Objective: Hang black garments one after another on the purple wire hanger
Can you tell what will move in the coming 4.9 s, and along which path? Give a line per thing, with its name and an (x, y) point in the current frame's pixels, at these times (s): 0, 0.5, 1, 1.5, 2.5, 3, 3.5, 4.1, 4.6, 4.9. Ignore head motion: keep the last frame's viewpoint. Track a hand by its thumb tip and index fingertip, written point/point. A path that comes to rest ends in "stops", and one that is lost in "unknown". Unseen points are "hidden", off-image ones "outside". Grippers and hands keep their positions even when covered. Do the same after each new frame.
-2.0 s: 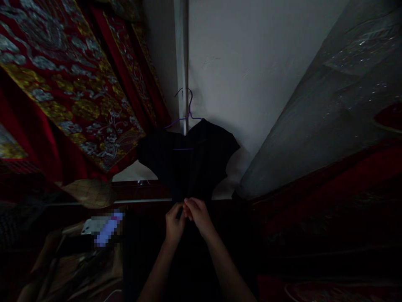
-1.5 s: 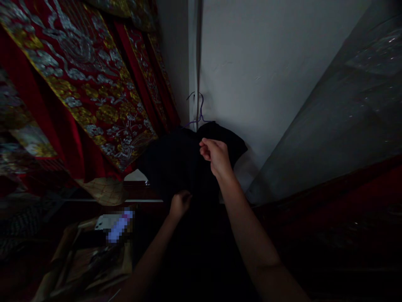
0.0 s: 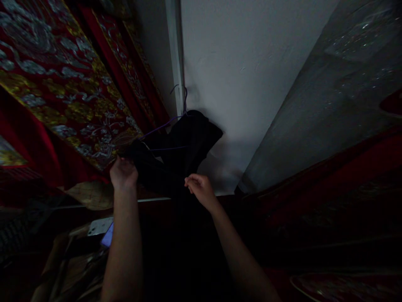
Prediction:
black short-sleeved dress: (182, 185) (195, 200) (213, 214) (195, 203) (191, 198) (205, 194) (201, 195) (191, 224) (180, 209) (184, 191)
purple wire hanger: (176, 130) (176, 130) (176, 130) (176, 130) (192, 130) (189, 132) (187, 132) (164, 154) (151, 161) (158, 130)
left hand: (122, 151)/(124, 159) (176, 172)/(179, 174) (205, 194)/(210, 192) (177, 194)/(176, 195) (151, 136)/(159, 129) (159, 134)/(160, 140) (155, 136)/(156, 136) (168, 143)/(180, 138) (146, 148)/(144, 154) (142, 128)/(139, 114)
right hand: (185, 179)/(186, 187) (197, 190)/(199, 182) (214, 177)/(215, 184) (196, 142)/(198, 148) (220, 145)/(217, 142) unknown

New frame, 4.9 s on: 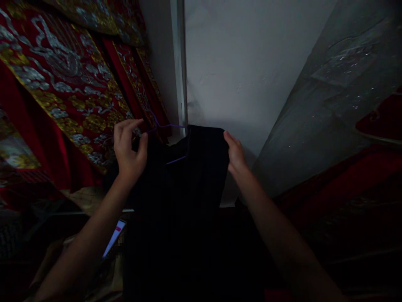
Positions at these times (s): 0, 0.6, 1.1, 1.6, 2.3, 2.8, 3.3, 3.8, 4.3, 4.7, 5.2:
black short-sleeved dress: (183, 197) (197, 198) (192, 203) (195, 202) (198, 202) (200, 198) (192, 196) (197, 192) (205, 198) (198, 211) (185, 233)
purple wire hanger: (162, 139) (186, 140) stops
left hand: (148, 137)/(146, 125) (189, 191)/(193, 182) (190, 206)/(193, 206) (193, 191)/(193, 192) (202, 202)/(200, 206) (190, 136)/(188, 139) (193, 148)/(190, 151) (198, 178)/(196, 181) (174, 136)/(172, 136) unknown
right hand: (224, 130)/(217, 134) (240, 147)/(231, 149) (198, 203)/(199, 196) (200, 206)/(203, 211) (203, 206)/(202, 209) (207, 203)/(208, 206) (195, 145)/(194, 146) (227, 125)/(226, 132) (255, 176)/(255, 176) (220, 192)/(216, 186) (175, 219)/(177, 199)

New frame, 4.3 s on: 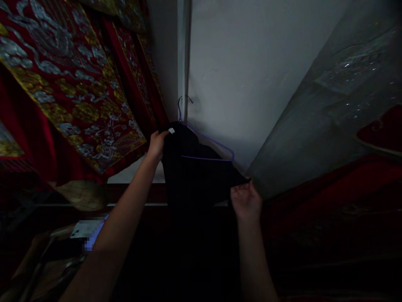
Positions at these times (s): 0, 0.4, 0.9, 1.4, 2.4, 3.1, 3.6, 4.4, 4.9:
black short-sleeved dress: (200, 197) (192, 210) (178, 232) (204, 228) (179, 200) (190, 190) (188, 193) (153, 235) (181, 186)
purple wire hanger: (192, 141) (192, 141) (192, 141) (192, 141) (188, 138) (180, 127) (177, 130) (156, 182) (182, 121)
right hand: (251, 177)/(251, 177) (214, 191)/(211, 185) (168, 218)/(171, 197) (204, 191)/(200, 185) (205, 154)/(210, 160) (228, 126)/(221, 137) (249, 131)/(223, 139) (193, 183)/(193, 160) (208, 148)/(217, 124)

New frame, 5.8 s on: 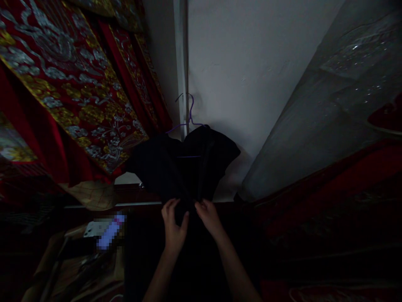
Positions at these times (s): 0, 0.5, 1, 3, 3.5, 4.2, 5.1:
black short-sleeved dress: (187, 200) (193, 198) (192, 197) (187, 192) (199, 235) (192, 213) (194, 205)
purple wire hanger: (190, 136) (190, 136) (190, 136) (190, 136) (190, 136) (190, 136) (202, 136)
left hand: (183, 212)/(177, 202) (193, 212)/(198, 210) (191, 211)/(196, 210) (135, 174)/(136, 179) (200, 186)/(203, 187) (181, 190)/(183, 190) (164, 208)/(153, 213)
right hand: (194, 201)/(196, 208) (193, 205)/(196, 211) (193, 206)/(195, 211) (195, 189)/(194, 198) (191, 204)/(193, 185) (195, 151)/(190, 147) (214, 148)/(219, 156)

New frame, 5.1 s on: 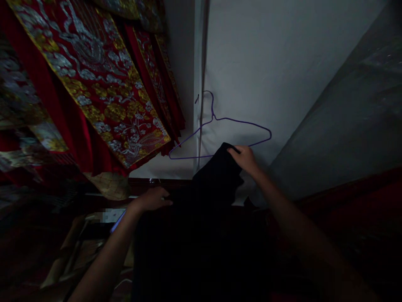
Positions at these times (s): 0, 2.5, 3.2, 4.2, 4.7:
black short-sleeved dress: (204, 206) (205, 195) (216, 196) (178, 214) (190, 191)
purple wire hanger: (217, 136) (204, 133) (211, 128) (161, 175) (180, 119)
left hand: (174, 205)/(164, 209) (171, 140)/(171, 135) (185, 120)/(180, 130) (170, 171)/(175, 150) (155, 143)/(155, 132)
right hand: (228, 149)/(233, 157) (264, 146)/(249, 148) (274, 144)/(266, 146) (222, 164)/(223, 148) (231, 118)/(228, 124)

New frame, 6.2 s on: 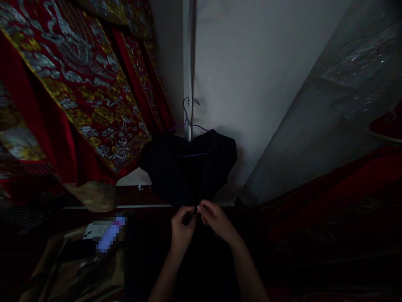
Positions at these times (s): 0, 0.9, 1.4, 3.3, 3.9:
black short-sleeved dress: (192, 201) (195, 202) (194, 199) (185, 206) (203, 233)
right hand: (198, 206)/(201, 215) (196, 207)/(198, 219) (198, 165)/(199, 173) (190, 187)/(190, 196) (198, 189)/(202, 184)

